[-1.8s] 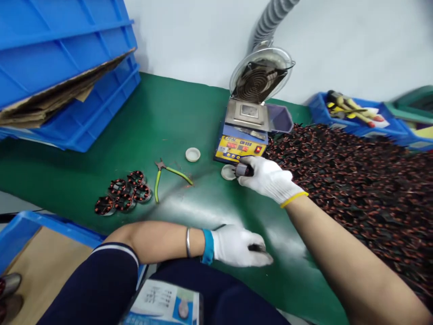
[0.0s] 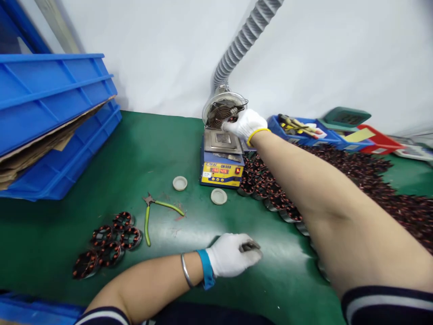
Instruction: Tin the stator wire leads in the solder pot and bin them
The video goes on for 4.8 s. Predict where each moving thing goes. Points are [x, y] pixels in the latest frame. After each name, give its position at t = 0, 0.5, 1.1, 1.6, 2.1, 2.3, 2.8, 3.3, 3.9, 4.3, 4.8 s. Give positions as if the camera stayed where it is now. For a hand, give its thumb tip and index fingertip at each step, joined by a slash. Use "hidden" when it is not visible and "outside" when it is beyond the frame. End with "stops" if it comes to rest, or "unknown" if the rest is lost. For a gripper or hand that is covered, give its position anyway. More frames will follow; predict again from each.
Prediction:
copper-wound stator: [231, 116] [263, 176] [252, 248] stops
copper-wound stator: hidden hidden [363, 275] [302, 274] [269, 245] [268, 249] [266, 263] [272, 250] [289, 261] [292, 266] [299, 253]
left hand: [262, 258]/[259, 250] [244, 225]/[242, 225] [243, 218]/[236, 220] [270, 232]/[277, 252] [255, 223]/[262, 234] [213, 187]/[242, 218] [217, 186]/[221, 212] [284, 256]/[269, 235] [254, 237]/[243, 240] [259, 232]/[248, 238] [267, 244]/[246, 246]
right hand: [224, 122]/[235, 124] [257, 180]/[260, 168] [326, 268]/[344, 256] [293, 280]/[290, 249] [278, 250]/[281, 249] unknown

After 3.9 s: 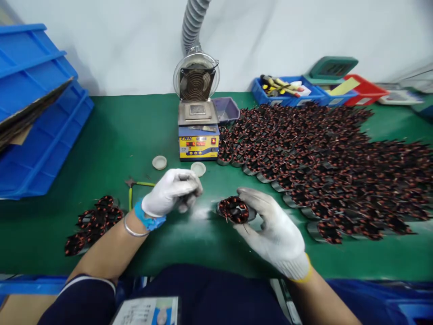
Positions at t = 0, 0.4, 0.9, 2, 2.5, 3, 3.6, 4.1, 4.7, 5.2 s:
copper-wound stator: [239, 210] [240, 214] [247, 202] [207, 166] [204, 164] [199, 84] [202, 85] [249, 130] [246, 216] [246, 216]
copper-wound stator: hidden hidden hidden hidden hidden hidden hidden hidden [328, 228] [228, 204]
left hand: [210, 196]/[204, 201] [217, 192]/[211, 199] [224, 201]/[209, 206] [220, 200]/[216, 203] [221, 201]/[216, 205] [220, 203]/[217, 204] [220, 202]/[218, 204] [216, 198]/[215, 200] [219, 193]/[219, 186] unknown
right hand: [241, 216]/[236, 195] [241, 220]/[238, 198] [238, 211]/[249, 189] [206, 175]/[206, 160] [198, 164]/[206, 163] [197, 90]/[207, 84] [193, 93]/[215, 90] [240, 150]/[248, 132] [314, 229]/[325, 212] [229, 216]/[231, 184]

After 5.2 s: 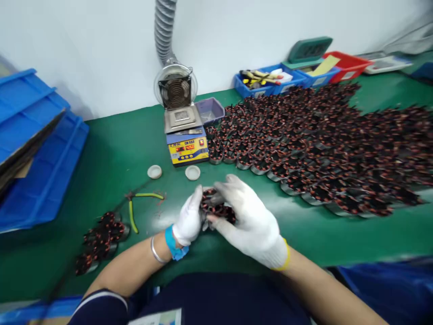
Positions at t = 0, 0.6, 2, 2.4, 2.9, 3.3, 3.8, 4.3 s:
copper-wound stator: [215, 203] [214, 198] [213, 214] [222, 215] [227, 219] [231, 220] [236, 209] [207, 170]
right hand: [219, 215]/[215, 183] [220, 195]/[215, 195] [226, 220]/[206, 194] [221, 217]/[212, 202] [233, 219]/[217, 200] [235, 229]/[222, 202] [239, 219]/[226, 198] [209, 179]/[201, 164]

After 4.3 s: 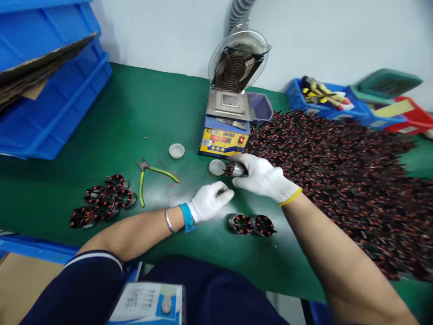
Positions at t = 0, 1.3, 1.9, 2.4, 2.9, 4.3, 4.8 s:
copper-wound stator: [241, 224] [241, 224] [241, 224] [241, 224] [241, 224] outside hidden
copper-wound stator: [263, 226] [263, 226] [263, 226] [263, 226] [263, 226] outside hidden
copper-wound stator: [236, 169] hidden [250, 65] [298, 143] [275, 225] outside hidden
left hand: [235, 193]/[227, 199] [236, 207]/[234, 203] [236, 208]/[234, 205] [234, 204]/[234, 203] [256, 211]/[255, 193] unknown

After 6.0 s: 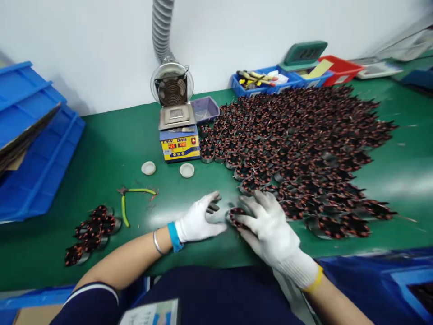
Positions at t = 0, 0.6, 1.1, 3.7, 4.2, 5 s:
copper-wound stator: [237, 217] [229, 217] [230, 219] hidden [236, 196] [234, 197]
left hand: [226, 230]/[220, 194] [227, 218]/[228, 204] [226, 224]/[214, 227] unknown
right hand: [244, 220]/[241, 215] [222, 224]/[228, 207] [227, 225]/[227, 205] unknown

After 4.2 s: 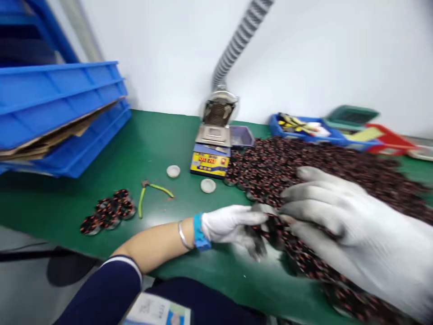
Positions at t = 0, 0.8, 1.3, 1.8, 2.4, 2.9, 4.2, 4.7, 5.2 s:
copper-wound stator: [271, 226] [260, 226] [264, 230] [257, 225] [235, 219] [235, 211] hidden [231, 133] [226, 114]
left hand: [268, 212]/[280, 226] [252, 229]/[230, 235] [250, 225]/[234, 229] [233, 200]/[221, 210] [218, 216]/[206, 221] [211, 201]/[205, 209] [228, 250]/[219, 248] [229, 247]/[230, 238] [228, 246]/[227, 241]
right hand: [295, 230]/[290, 228] [262, 235]/[261, 211] [261, 237]/[264, 217] [252, 229]/[257, 212] [232, 219]/[237, 208] [229, 211]/[234, 199] unknown

